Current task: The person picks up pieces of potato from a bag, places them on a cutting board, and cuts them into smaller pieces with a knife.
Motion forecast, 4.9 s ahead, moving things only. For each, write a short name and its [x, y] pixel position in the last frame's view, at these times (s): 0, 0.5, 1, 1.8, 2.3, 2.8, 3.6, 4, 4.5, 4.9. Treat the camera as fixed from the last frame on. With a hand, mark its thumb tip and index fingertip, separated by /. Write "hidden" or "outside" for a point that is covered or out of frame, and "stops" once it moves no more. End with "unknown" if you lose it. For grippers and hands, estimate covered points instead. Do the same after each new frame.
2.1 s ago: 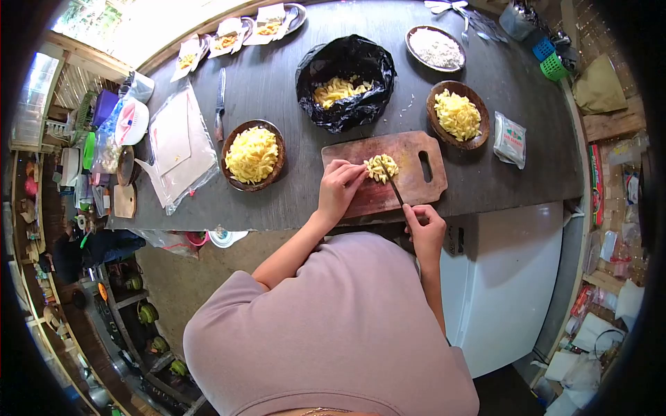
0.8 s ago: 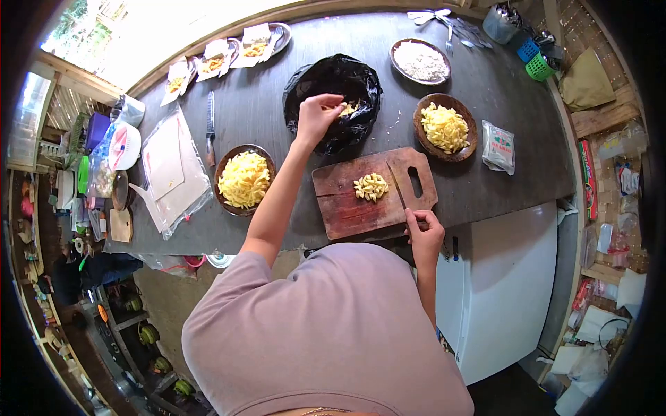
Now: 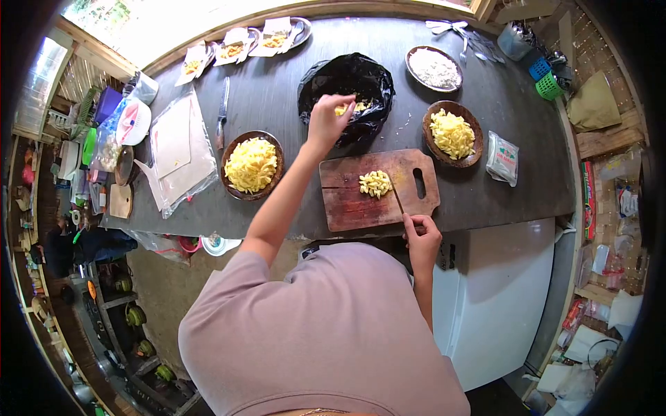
dark-handled kitchen knife: [400, 204] [422, 203] [413, 197] [371, 211] [380, 212] [384, 223] [381, 226] [379, 222] [384, 232] [384, 230]
long potato strip: hidden hidden [348, 93] [336, 148] [361, 198] stops
left hand: [354, 103]/[353, 96] [363, 103]/[366, 98] [344, 90]/[343, 82] [331, 153]/[329, 142] [355, 207]/[355, 198] [362, 205]/[364, 196] stops
right hand: [406, 213]/[408, 221] [426, 212]/[426, 220] [417, 208]/[419, 215] [379, 222]/[382, 221] [387, 226]/[389, 223] [389, 231]/[392, 229] [387, 239]/[391, 239] [385, 231]/[390, 233] [390, 243]/[395, 245] [392, 240]/[396, 242]

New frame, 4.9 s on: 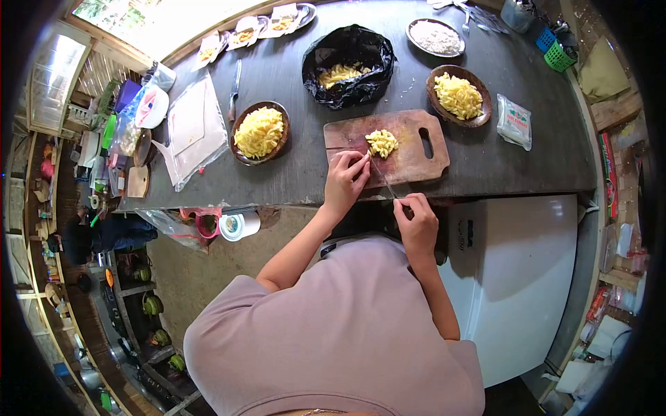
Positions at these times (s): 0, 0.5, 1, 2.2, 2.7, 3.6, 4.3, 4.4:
dark-handled kitchen knife: [389, 188] [381, 176] [391, 194] [388, 193] [387, 194] [389, 196] [369, 167] [371, 174]
right hand: [398, 199]/[403, 202] [388, 186]/[393, 188] [399, 206]/[404, 208] [396, 204]/[402, 206] [394, 204]/[399, 207] [397, 208]/[402, 210] [377, 176]/[384, 178] [381, 183]/[387, 186]

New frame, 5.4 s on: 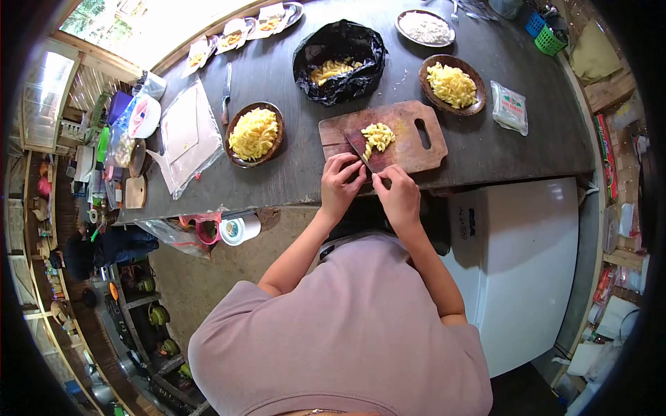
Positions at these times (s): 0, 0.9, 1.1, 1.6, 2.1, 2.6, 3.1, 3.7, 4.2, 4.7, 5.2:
dark-handled kitchen knife: [367, 165] [385, 193] [384, 191] [387, 194] [386, 194] [386, 192] [384, 192] [386, 197] [381, 189] [386, 197] [381, 190]
right hand: [375, 173]/[382, 175] [393, 203]/[399, 206] [391, 200]/[398, 202] [395, 205]/[400, 207] [393, 203]/[398, 206] [393, 203]/[399, 204] [391, 200]/[396, 201] [393, 206]/[399, 208] [390, 199]/[395, 201] [393, 205]/[398, 207] [388, 198]/[394, 200]

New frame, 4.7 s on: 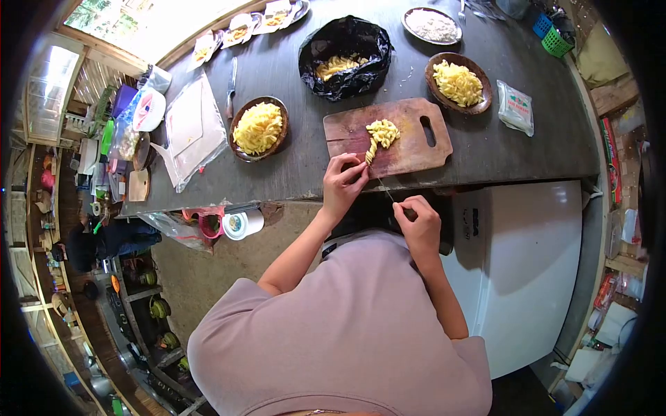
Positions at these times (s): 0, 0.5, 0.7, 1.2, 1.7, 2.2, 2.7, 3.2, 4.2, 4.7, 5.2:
dark-handled kitchen knife: [389, 193] [384, 187] [393, 201] [391, 199] [374, 177] [389, 187] [416, 164] [413, 144] [419, 164] [416, 162] [418, 167]
right hand: [396, 202]/[401, 204] [392, 195]/[397, 197] [402, 212]/[406, 213] [398, 207]/[404, 210] [383, 184]/[390, 185] [399, 194]/[404, 196] [423, 174]/[425, 180] [419, 152]/[422, 157] [424, 173]/[426, 180] [409, 180]/[422, 176] [412, 186]/[422, 182]

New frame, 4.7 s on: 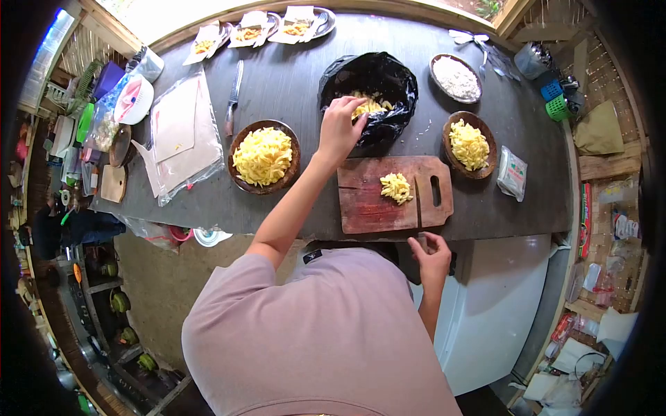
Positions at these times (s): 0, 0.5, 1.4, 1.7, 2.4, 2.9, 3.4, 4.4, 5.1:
dark-handled kitchen knife: [419, 218] [420, 223] [416, 216] [419, 214] [428, 208] [427, 210] [421, 215] [390, 236] [390, 236]
small potato piece: hidden hidden hidden hidden hidden hidden [383, 105] [377, 204] [377, 205]
left hand: [366, 112]/[364, 98] [377, 92]/[379, 90] [385, 91]/[387, 91] [385, 89]/[388, 90] [397, 173]/[402, 167] [384, 102]/[388, 103] [378, 105]/[378, 100] [371, 209]/[375, 202] [370, 211]/[373, 204]
right hand: [411, 236]/[422, 231] [413, 241]/[421, 236] [411, 235]/[419, 230] [413, 232]/[421, 228] [421, 225]/[428, 221] [419, 228]/[427, 223] [415, 232]/[422, 225] [392, 258]/[394, 238] [390, 256]/[391, 234]

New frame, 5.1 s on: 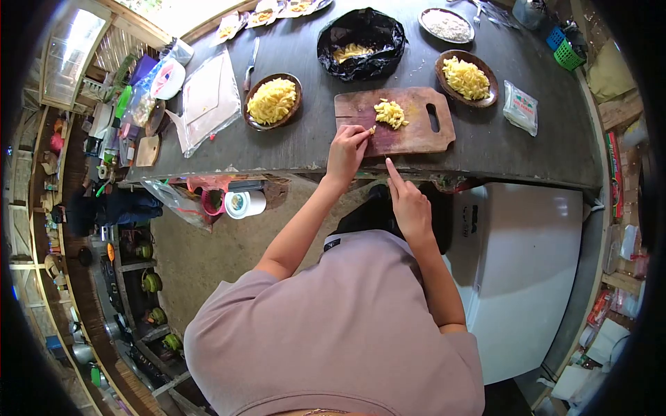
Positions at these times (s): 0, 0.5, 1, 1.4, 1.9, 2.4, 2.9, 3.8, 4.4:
dark-handled kitchen knife: [386, 158] [380, 147] [386, 164] [384, 161] [380, 156] [383, 162] [385, 166] [430, 156] [456, 125]
left hand: [365, 137]/[368, 129] [366, 136]/[368, 128] [365, 136]/[368, 129] [364, 139]/[367, 130] [364, 139]/[365, 132] [364, 139]/[365, 132] [365, 138]/[365, 132] [356, 139]/[351, 137] [350, 145]/[337, 137]
right hand: [388, 181]/[387, 156] [383, 167]/[382, 144] [388, 187]/[389, 163] [385, 184]/[385, 160] [382, 177]/[382, 154] [387, 184]/[386, 163] [387, 187]/[387, 164] [422, 177]/[431, 156] [438, 125]/[470, 106]

